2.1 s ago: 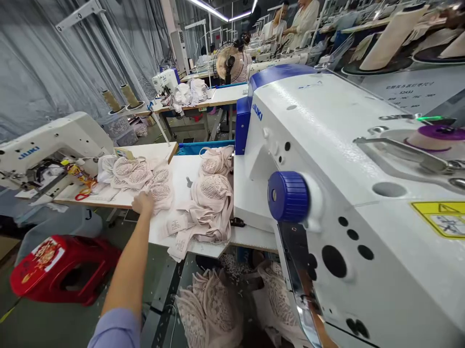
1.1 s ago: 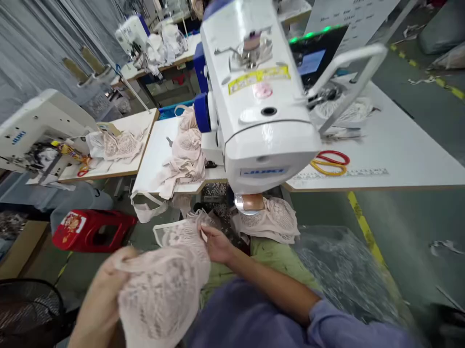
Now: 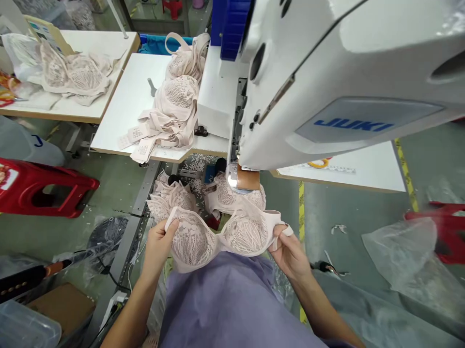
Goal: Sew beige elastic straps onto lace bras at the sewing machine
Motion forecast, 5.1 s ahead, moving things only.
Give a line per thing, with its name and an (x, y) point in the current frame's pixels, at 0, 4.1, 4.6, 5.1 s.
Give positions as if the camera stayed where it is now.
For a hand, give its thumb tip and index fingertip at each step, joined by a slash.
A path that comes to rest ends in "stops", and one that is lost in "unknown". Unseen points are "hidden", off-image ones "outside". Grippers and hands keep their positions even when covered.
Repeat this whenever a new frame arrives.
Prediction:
beige lace bra: (219, 237) (101, 286) (211, 238) (239, 251)
beige elastic strap: (288, 231) (154, 239) (241, 235) (282, 243)
right hand: (275, 230)/(274, 233) (149, 248)/(149, 251) (235, 244)/(230, 248) (276, 252)/(274, 256)

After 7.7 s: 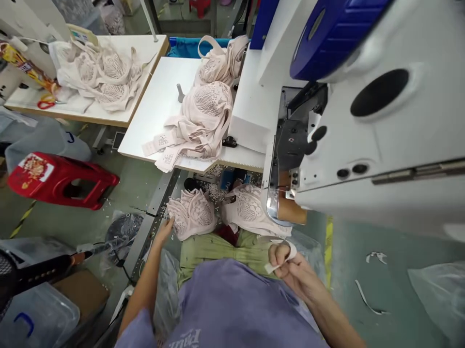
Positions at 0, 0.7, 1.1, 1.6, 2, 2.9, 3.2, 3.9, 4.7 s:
beige lace bra: (192, 215) (254, 280) hidden (342, 298) (329, 292) (332, 292) (331, 290) (340, 249) (318, 266)
beige elastic strap: (286, 255) (269, 237) hidden (352, 255) (341, 251) (339, 268) (368, 256) (342, 197) (322, 221)
left hand: (177, 216)/(173, 214) (249, 280)/(248, 301) outside (333, 269)/(313, 268) (320, 256)/(308, 252) (333, 266)/(315, 271) (334, 272)/(313, 280) (292, 213)/(299, 200) (298, 226)/(297, 219)
right hand: (287, 262)/(280, 265) (255, 255)/(244, 243) unknown

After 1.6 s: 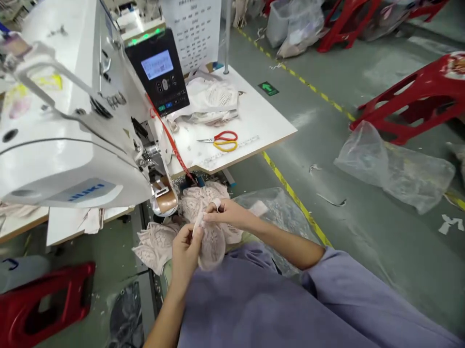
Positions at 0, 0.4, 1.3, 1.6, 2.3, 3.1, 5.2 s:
beige lace bra: (211, 242) (202, 245) (208, 242) (213, 240) (189, 216) (180, 235) (179, 225)
beige elastic strap: (206, 212) (201, 214) (207, 223) (221, 204) (176, 186) (177, 205) hidden
left hand: (200, 228)/(202, 234) (190, 226)/(193, 226) (206, 225)/(207, 234) (204, 229)/(203, 242) (164, 212)/(165, 201) (166, 218)/(173, 212) (162, 209)/(168, 203)
right hand: (204, 219)/(206, 222) (198, 198)/(198, 211) (200, 204)/(190, 219) (228, 171)/(222, 182) (170, 187)/(171, 188) (158, 182)/(162, 184) (158, 185)/(163, 182)

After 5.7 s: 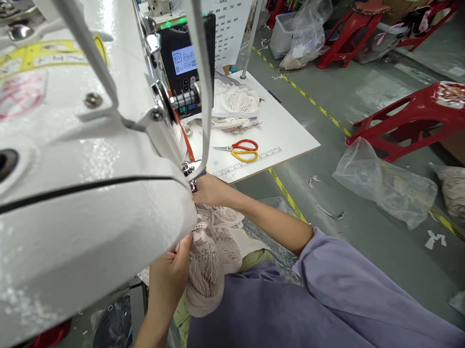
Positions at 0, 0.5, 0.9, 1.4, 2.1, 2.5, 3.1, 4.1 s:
beige lace bra: (212, 259) (214, 252) (210, 244) (212, 243) (219, 239) (219, 239) (220, 237) (209, 236)
left hand: (189, 234)/(192, 223) (188, 237)/(191, 226) (180, 239)/(182, 228) (183, 238)/(185, 226) (212, 240)/(197, 221) (207, 240)/(198, 219) (205, 238)/(197, 218) (166, 239)/(164, 230)
right hand: (181, 200)/(184, 196) (181, 198)/(179, 194) (178, 195)/(176, 191) (182, 194)/(180, 192) (187, 193)/(184, 193) (183, 191)/(178, 190) stops

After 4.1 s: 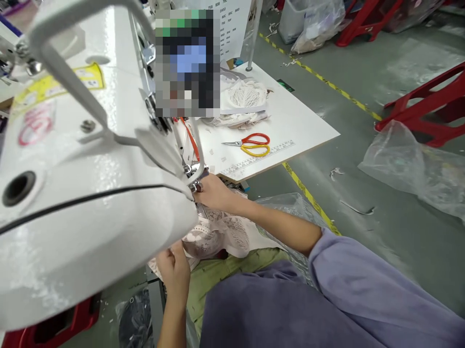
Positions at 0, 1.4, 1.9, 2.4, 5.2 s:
beige lace bra: (218, 235) (217, 257) (313, 316) (223, 254) (224, 286)
beige elastic strap: hidden (253, 256) (257, 199) (278, 197) hidden
left hand: (177, 237)/(175, 229) (197, 257)/(189, 267) (299, 300)/(283, 308) (189, 256)/(189, 257) (208, 270)/(211, 263)
right hand: (189, 191)/(184, 191) (234, 280)/(235, 269) (285, 226)/(285, 219) (310, 153)/(318, 166) (222, 285)/(218, 290)

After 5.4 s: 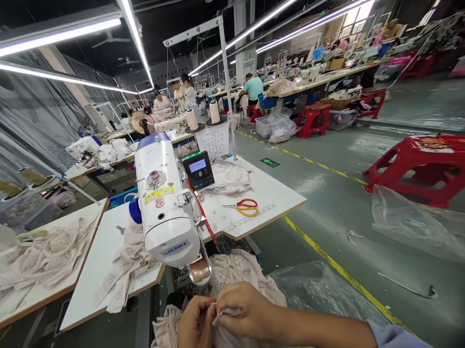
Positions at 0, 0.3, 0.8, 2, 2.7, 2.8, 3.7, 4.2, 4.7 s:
beige lace bra: (229, 333) (230, 329) (230, 318) (227, 312) (219, 291) (217, 291) (220, 281) (220, 279) (221, 274)
beige elastic strap: hidden (226, 305) (227, 289) (224, 286) hidden hidden hidden hidden hidden
right hand: (223, 319)/(219, 326) (222, 312)/(217, 317) (221, 290)/(219, 295) (217, 285)/(217, 290) (206, 267)/(205, 267) (208, 268)/(204, 266) (210, 256)/(200, 254) (209, 256)/(199, 253) (211, 253)/(199, 246)

